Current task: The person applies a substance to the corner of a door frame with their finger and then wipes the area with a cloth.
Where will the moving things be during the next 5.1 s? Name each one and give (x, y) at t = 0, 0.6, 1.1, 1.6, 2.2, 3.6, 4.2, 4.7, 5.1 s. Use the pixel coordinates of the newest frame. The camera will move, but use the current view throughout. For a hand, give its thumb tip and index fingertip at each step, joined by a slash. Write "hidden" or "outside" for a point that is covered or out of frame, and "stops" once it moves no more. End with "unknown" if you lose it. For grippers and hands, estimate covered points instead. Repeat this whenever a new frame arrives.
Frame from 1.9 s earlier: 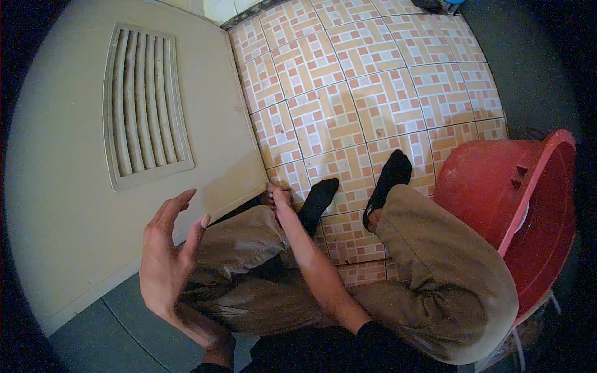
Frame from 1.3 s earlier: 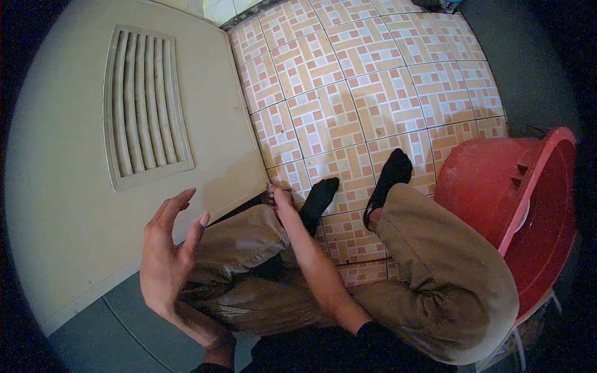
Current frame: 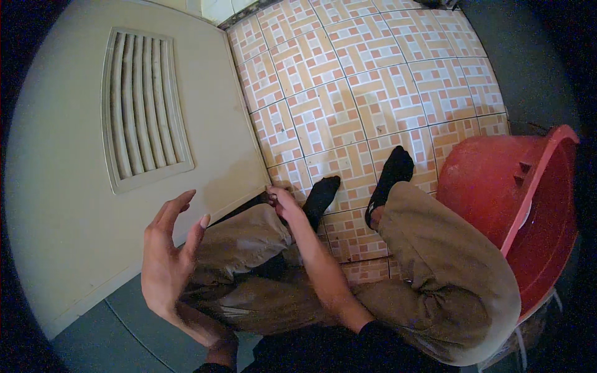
small gray folded cloth: (271, 193) (278, 190) (285, 183) (283, 186) (282, 186) (285, 183) (280, 185) (271, 188) (284, 180)

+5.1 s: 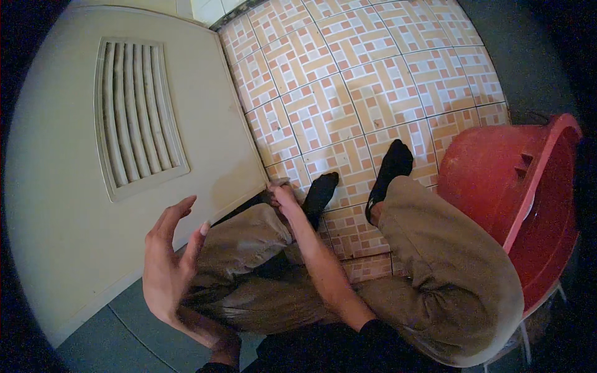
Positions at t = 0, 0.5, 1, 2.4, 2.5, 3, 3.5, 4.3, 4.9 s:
small gray folded cloth: (279, 182) (278, 182) (276, 184) (279, 184) (276, 187) (285, 178) (273, 184) (267, 177) (268, 179)
right hand: (265, 186)/(268, 188) (265, 186)/(267, 188) (266, 184)/(270, 188) (266, 184)/(272, 187) (266, 185)/(272, 188) (271, 184)/(284, 179) (277, 187)/(277, 184) (269, 185)/(269, 183) (270, 187)/(272, 185)

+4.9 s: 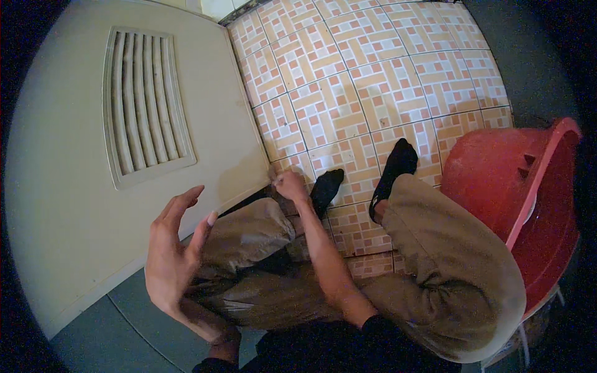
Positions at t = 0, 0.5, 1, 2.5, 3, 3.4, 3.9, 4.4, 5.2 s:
small gray folded cloth: (273, 174) (272, 176) (274, 177) (278, 174) (280, 174) (279, 172) (287, 178) (286, 177) (287, 167)
left hand: (210, 220)/(196, 191) (211, 220)/(195, 191) (181, 210)/(164, 193) (202, 234)/(181, 201) (198, 232)/(179, 205) (199, 235)/(178, 203) (194, 232)/(174, 204) stops
right hand: (274, 182)/(277, 181) (274, 182)/(277, 183) (272, 183)/(276, 180) (279, 177)/(281, 173) (275, 181)/(278, 177) (276, 176)/(286, 177) (281, 181)/(283, 176) (283, 181)/(284, 181) (286, 172)/(289, 170)

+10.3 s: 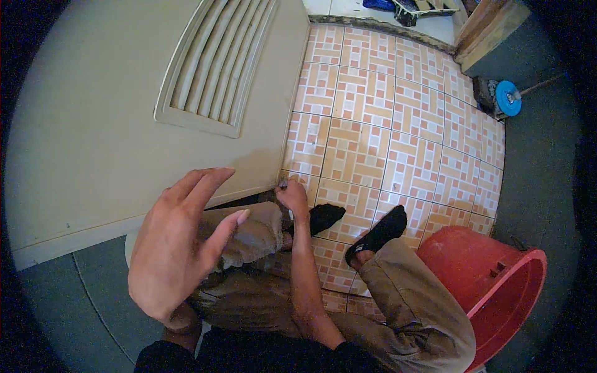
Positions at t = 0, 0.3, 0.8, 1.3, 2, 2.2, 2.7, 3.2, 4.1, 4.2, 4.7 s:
left hand: (236, 215)/(226, 172) (236, 215)/(224, 172) (236, 214)/(224, 172) (238, 213)/(228, 171) (235, 217)/(223, 173) (237, 217)/(225, 173) (234, 217)/(224, 174) (237, 217)/(226, 172) (216, 224)/(207, 173) (210, 229)/(200, 178) (218, 243)/(211, 184)
right hand: (277, 188)/(284, 187) (277, 190)/(285, 187) (277, 188)/(283, 188) (278, 185)/(285, 185) (280, 185)/(283, 184) (281, 186)/(282, 185) (279, 187)/(280, 187) (281, 185)/(282, 187) (284, 182)/(292, 183) (278, 183)/(286, 183) (280, 174)/(292, 170)

